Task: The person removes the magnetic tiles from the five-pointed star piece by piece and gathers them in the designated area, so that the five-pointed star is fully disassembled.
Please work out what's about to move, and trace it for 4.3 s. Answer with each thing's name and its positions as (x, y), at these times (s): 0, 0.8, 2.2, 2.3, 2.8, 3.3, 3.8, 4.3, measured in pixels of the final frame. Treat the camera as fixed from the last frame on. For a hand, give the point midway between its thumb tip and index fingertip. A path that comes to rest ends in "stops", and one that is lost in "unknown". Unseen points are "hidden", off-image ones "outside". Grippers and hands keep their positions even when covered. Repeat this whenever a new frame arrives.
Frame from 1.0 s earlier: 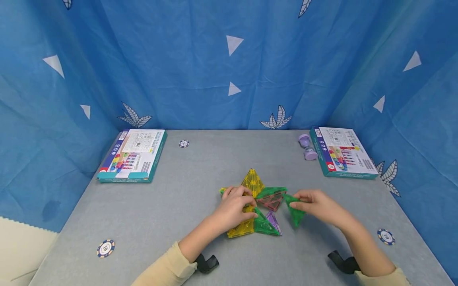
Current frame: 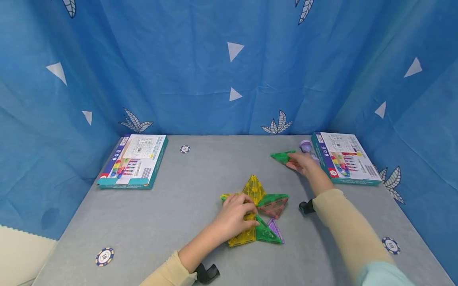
purple triangular magnetic tile: (275, 228) (275, 228) (292, 228) (299, 220) (277, 160) (252, 156) stops
right hand: (289, 155) (296, 207) (298, 230) (304, 221) (281, 159) (255, 154) (258, 154) (272, 149)

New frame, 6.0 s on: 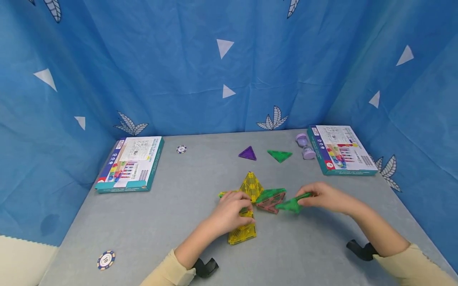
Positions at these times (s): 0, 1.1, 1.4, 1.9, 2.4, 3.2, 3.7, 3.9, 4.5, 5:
green triangular magnetic tile: (293, 205) (298, 171) stops
yellow triangular magnetic tile: (247, 232) (247, 232) (247, 232) (247, 232) (246, 232) (248, 228) (264, 219) (260, 196) (222, 148) (218, 154)
right hand: (298, 203) (307, 167) (313, 165) (275, 208) (253, 235) (258, 232) (267, 215) (266, 188) (227, 143) (224, 149)

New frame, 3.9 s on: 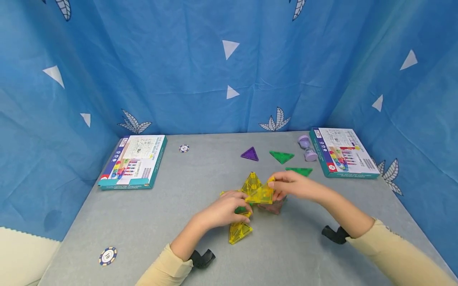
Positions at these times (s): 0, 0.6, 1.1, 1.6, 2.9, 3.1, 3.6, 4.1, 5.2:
yellow triangular magnetic tile: (263, 195) (225, 148) (220, 154) stops
yellow triangular magnetic tile: (241, 231) (241, 231) (241, 231) (241, 231) (238, 232) (240, 233) (248, 249) (273, 169) (269, 173)
right hand: (268, 188) (230, 143) (226, 149) (235, 146) (244, 232) (246, 235) (255, 253) (280, 172) (275, 163)

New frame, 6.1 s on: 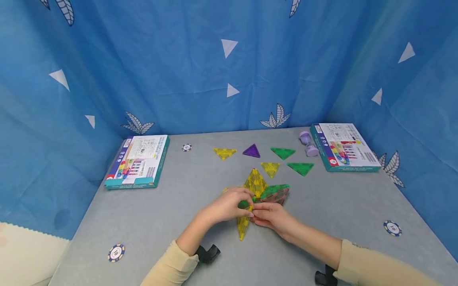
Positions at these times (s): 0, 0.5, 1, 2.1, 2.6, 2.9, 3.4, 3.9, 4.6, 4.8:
yellow triangular magnetic tile: (243, 226) (239, 228) (197, 164) (188, 162) stops
green triangular magnetic tile: (243, 204) (243, 204) (243, 204) (243, 204) (243, 204) (237, 197) (238, 202) (240, 202) (241, 205) (241, 211)
left hand: (253, 215) (246, 220) (189, 160) (179, 159) (236, 194) (234, 198) (236, 202) stops

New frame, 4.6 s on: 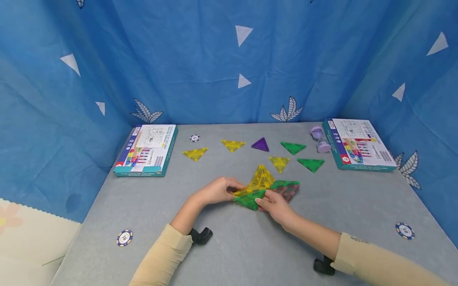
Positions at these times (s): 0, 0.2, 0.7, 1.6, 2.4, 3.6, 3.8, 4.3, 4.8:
green triangular magnetic tile: (250, 200) (250, 206) (249, 166) (239, 163) stops
yellow triangular magnetic tile: (245, 191) (245, 193) (249, 193) (249, 193) (248, 192) (244, 194) (220, 179) (184, 175) (182, 178)
left hand: (241, 195) (242, 196) (243, 197) (247, 198) (247, 197) (234, 193) (210, 183) (176, 169) unknown
right hand: (260, 204) (258, 209) (255, 161) (249, 151) (269, 207) (255, 200) stops

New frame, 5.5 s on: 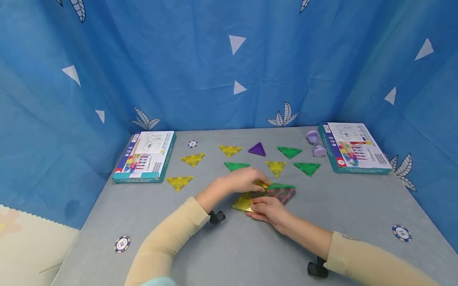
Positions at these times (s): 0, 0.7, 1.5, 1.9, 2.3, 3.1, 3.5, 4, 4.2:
yellow triangular magnetic tile: (244, 204) (248, 188) (210, 174) (213, 177) stops
yellow magnetic tile pyramid: (261, 185) (256, 192) (250, 200) (250, 200) (250, 196) (251, 195) (252, 197) (246, 211) (244, 220)
green and red magnetic tile pyramid: (281, 193) (281, 193) (281, 193) (281, 193) (266, 190) (271, 198) (273, 198) (266, 205) (262, 212)
left hand: (267, 190) (255, 204) (257, 205) (257, 204) (256, 203) (253, 198) (254, 198) (246, 214) (248, 221)
right hand: (251, 206) (254, 187) (214, 172) (227, 165) (271, 190) (269, 202) (270, 203) (262, 210) (257, 215)

